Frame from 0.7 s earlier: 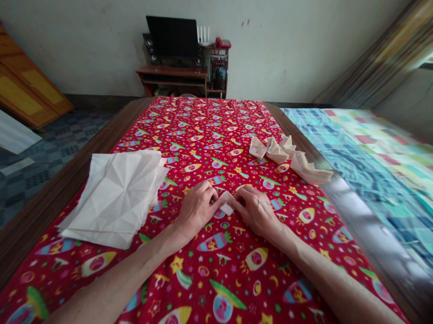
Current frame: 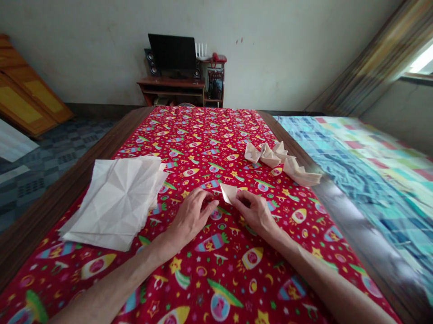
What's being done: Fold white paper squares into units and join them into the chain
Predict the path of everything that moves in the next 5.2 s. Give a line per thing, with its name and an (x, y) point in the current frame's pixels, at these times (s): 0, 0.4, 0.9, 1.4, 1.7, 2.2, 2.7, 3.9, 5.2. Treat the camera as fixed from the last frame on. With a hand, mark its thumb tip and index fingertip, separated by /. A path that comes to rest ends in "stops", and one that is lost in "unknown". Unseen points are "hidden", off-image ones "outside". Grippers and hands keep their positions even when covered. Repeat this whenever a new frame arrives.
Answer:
folded white paper boat: (229, 193) (220, 202) (221, 203) (220, 203) (220, 204) (221, 203) (221, 204) (220, 204) (226, 184)
left hand: (217, 202)/(214, 201) (212, 198)/(216, 198) (218, 206)/(217, 207) (213, 202)/(213, 204) (212, 204)/(213, 206) (214, 208)/(218, 207) (215, 201)/(216, 199) (212, 193)/(213, 193) (207, 180)/(207, 184)
right hand: (232, 200)/(237, 208) (222, 210)/(227, 217) (228, 207)/(226, 210) (229, 204)/(229, 209) (230, 206)/(229, 210) (230, 208)/(228, 210) (228, 204)/(229, 207) (230, 204)/(232, 208) (247, 184)/(246, 188)

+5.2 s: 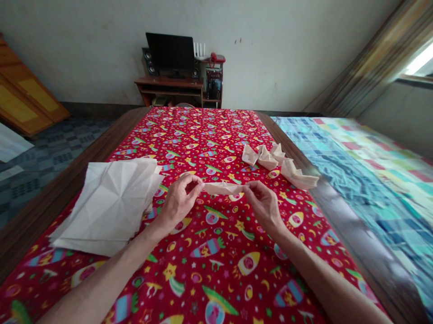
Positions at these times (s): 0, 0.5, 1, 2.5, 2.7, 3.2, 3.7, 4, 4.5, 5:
folded white paper boat: (223, 188) (220, 200) (224, 200) (222, 190) (216, 191) (218, 200) stops
left hand: (203, 184)/(203, 188) (202, 195)/(202, 196) (205, 211)/(224, 200) (209, 194)/(206, 174) (214, 193)/(214, 185) (209, 196)/(215, 192) (212, 201)/(218, 183) stops
right hand: (244, 187)/(243, 192) (238, 195)/(239, 199) (235, 202)/(226, 194) (231, 200)/(233, 203) (227, 203)/(228, 206) (226, 199)/(225, 205) (223, 199)/(226, 204) (224, 197)/(226, 204) (225, 198)/(226, 202) (221, 204)/(219, 204)

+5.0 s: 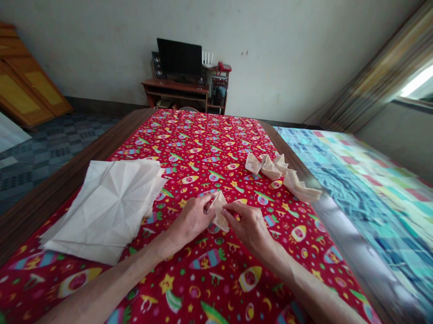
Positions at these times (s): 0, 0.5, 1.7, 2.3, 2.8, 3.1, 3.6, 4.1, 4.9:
folded white paper boat: (219, 211) (230, 202) (255, 163) (259, 161) (257, 160) stops
left hand: (214, 207)/(218, 192) (217, 201)/(216, 188) (208, 201)/(215, 190) (209, 201)/(216, 191) (229, 191)/(236, 181) (259, 177)/(258, 168) (258, 174)/(259, 178) stops
right hand: (224, 212)/(221, 213) (237, 200)/(234, 204) (262, 160)/(262, 165) (266, 157)/(265, 162) (265, 156)/(265, 162) (265, 156)/(264, 162) (265, 156)/(264, 161) (262, 156)/(263, 163) (261, 157)/(262, 164)

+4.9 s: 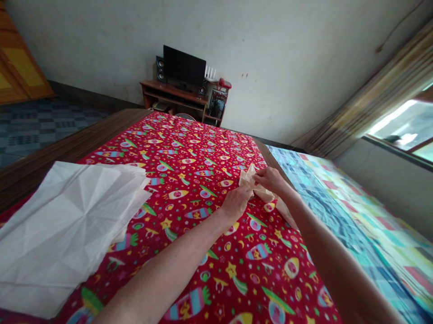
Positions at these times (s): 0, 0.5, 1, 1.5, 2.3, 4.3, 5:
folded white paper boat: (250, 177) (249, 177) (249, 177) (264, 179) hidden hidden (251, 180)
folded white paper boat: (244, 182) (244, 182) (243, 182) (247, 180) (253, 184) (245, 183) (244, 181)
left hand: (252, 195)/(253, 199) (252, 195)/(252, 199) (251, 196)/(253, 199) (247, 188)/(252, 188) (249, 182)/(258, 179) (242, 191)/(246, 193) (244, 192)/(248, 195)

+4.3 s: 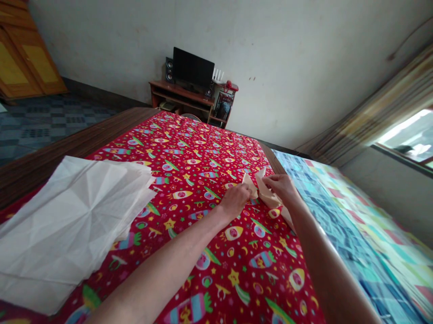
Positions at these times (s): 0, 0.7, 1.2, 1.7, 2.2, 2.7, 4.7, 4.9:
left hand: (247, 194)/(250, 197) (249, 196)/(252, 199) (252, 197)/(254, 200) (247, 197)/(254, 200) (238, 188)/(244, 189) (238, 189)/(245, 189) unknown

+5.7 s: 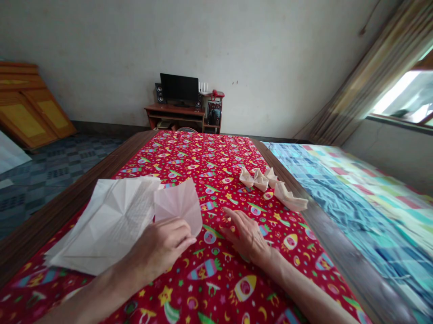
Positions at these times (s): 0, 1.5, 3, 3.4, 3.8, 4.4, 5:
creased white paper sheet: (179, 208) (208, 217) stops
left hand: (192, 235)/(187, 244) (187, 232)/(191, 237) (189, 219)/(189, 211) (212, 236)/(222, 221) (213, 239)/(224, 223) (214, 238)/(221, 224) (209, 232)/(209, 211)
right hand: (224, 229)/(222, 212) (231, 231)/(229, 237) (224, 212)/(229, 222) (224, 212)/(228, 223) (224, 212)/(228, 223) (215, 234)/(212, 211) (216, 237)/(215, 211)

